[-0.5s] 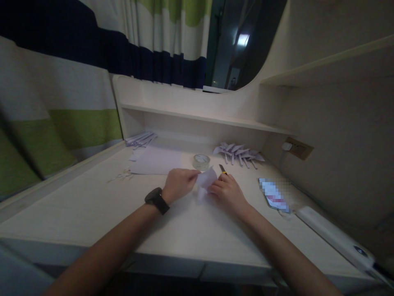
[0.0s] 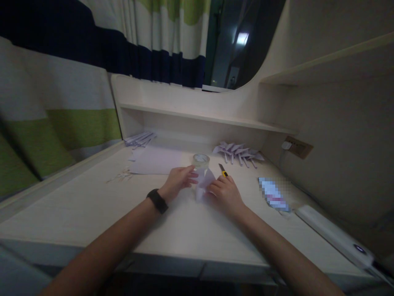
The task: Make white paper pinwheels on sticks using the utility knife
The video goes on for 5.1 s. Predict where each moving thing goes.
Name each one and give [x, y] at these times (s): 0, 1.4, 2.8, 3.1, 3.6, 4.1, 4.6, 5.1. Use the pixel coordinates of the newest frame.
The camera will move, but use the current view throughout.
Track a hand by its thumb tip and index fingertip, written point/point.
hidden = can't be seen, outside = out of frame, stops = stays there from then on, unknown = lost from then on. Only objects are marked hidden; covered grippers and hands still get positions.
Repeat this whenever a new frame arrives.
left hand: [197, 168]/[197, 172] [200, 180]/[201, 175] [199, 179]/[200, 174] [199, 180]/[200, 175] [202, 180]/[201, 175] [204, 179]/[202, 174] [204, 177]/[204, 170] [208, 181]/[208, 180]
right hand: [206, 193]/[210, 193] [207, 190]/[209, 188] [208, 189]/[209, 189] [207, 188]/[209, 189] [206, 190]/[210, 184] [206, 189]/[211, 183] [209, 184]/[214, 181] [213, 179]/[215, 179]

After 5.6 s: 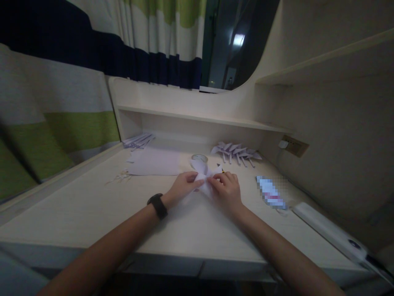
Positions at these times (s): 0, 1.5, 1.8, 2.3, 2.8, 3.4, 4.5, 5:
white paper pinwheel: [205, 178] [207, 172] [206, 173] [206, 176] [205, 177] [203, 177] [207, 176] [213, 171]
left hand: [207, 181]/[204, 183] [200, 176]/[206, 171] [199, 170]/[205, 173] [203, 180]/[202, 177] [204, 179]/[204, 179] [204, 185]/[204, 183] [203, 175]/[202, 181] [202, 178]/[203, 177]
right hand: [212, 184]/[208, 181] [212, 177]/[210, 177] [212, 177]/[211, 177] [212, 181]/[210, 183] [211, 182]/[210, 184] [209, 183]/[207, 183] [211, 182]/[209, 182] [219, 178]/[217, 177]

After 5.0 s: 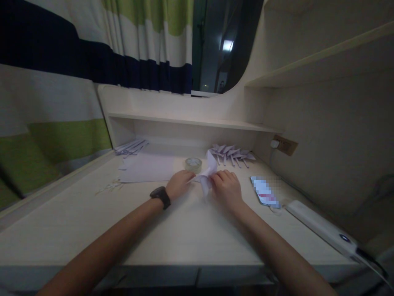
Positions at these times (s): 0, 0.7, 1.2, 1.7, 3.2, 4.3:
white paper pinwheel: [206, 174] [216, 174] [210, 177] [206, 174] [207, 177] [210, 180]
left hand: [196, 182]/[197, 181] [195, 182]/[199, 180] [194, 179]/[196, 179] [203, 179]/[204, 176] [200, 179]/[204, 174] [204, 182]/[207, 177]
right hand: [213, 181]/[211, 181] [221, 175]/[219, 176] [213, 177]/[212, 178] [212, 182]/[208, 181] [212, 182]/[209, 182] [215, 182]/[212, 182]

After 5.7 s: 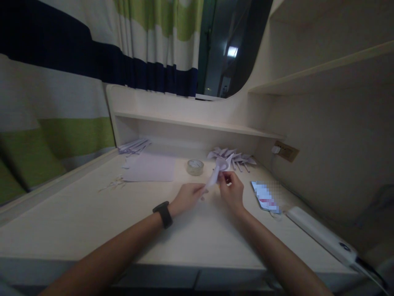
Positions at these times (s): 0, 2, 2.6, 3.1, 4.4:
white paper pinwheel: [217, 172] [208, 159] [204, 158] [201, 156] [198, 150]
rolled white paper stick: [204, 192] hidden [196, 176] [193, 178] [198, 176]
left hand: [207, 188]/[210, 191] [198, 181]/[200, 186] [199, 181]/[200, 182] [197, 180]/[197, 181] [197, 180]/[196, 175]
right hand: [223, 174]/[222, 176] [189, 185]/[186, 174] [196, 185]/[195, 178] [191, 191]/[187, 185] [202, 179]/[202, 181]

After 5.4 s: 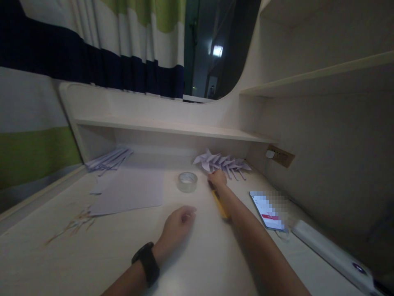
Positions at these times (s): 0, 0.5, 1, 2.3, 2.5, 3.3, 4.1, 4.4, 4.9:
yellow utility knife: [220, 206] [220, 206] [220, 206] [225, 204] [226, 206] [262, 269] stops
white paper sheet: [131, 189] [131, 189] [131, 189] [131, 189] [133, 189] [131, 192] [171, 247] [188, 268] [188, 241]
left hand: [195, 216]/[196, 211] [194, 216]/[196, 212] [197, 217]/[198, 213] [147, 207]/[144, 210] [142, 205]/[145, 204] [146, 205]/[143, 206] outside outside [154, 251]/[155, 239]
right hand: [210, 175]/[212, 176] [209, 175]/[209, 173] [208, 174]/[210, 174] [224, 196]/[227, 197] [223, 197]/[225, 197] [210, 203]/[212, 203] [226, 265]/[217, 265] [245, 272]/[236, 258] [223, 223]/[228, 228]

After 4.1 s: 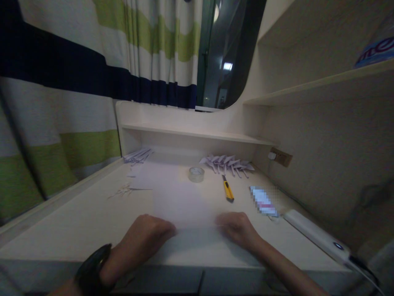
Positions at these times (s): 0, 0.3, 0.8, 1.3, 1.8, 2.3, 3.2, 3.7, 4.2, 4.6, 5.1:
white paper sheet: [183, 207] [194, 216] [195, 208] [196, 213] [200, 217] [200, 205] [201, 205] [203, 205] [205, 206] [203, 203] [204, 202]
left hand: [173, 230]/[173, 240] [183, 246]/[179, 265] [173, 204]/[173, 203] [191, 174]/[193, 173] [196, 189]/[195, 176] [189, 181]/[187, 187] [188, 180]/[185, 175] [187, 182]/[185, 181] [189, 180]/[188, 177] stops
right hand: [221, 225]/[215, 226] [233, 227]/[229, 221] [221, 198]/[226, 205] [217, 187]/[218, 185] [216, 188]/[216, 187] [204, 191]/[205, 182] [201, 189]/[207, 182] [204, 187]/[207, 185] [206, 190]/[208, 183] [205, 188]/[209, 181] [206, 187]/[210, 179]

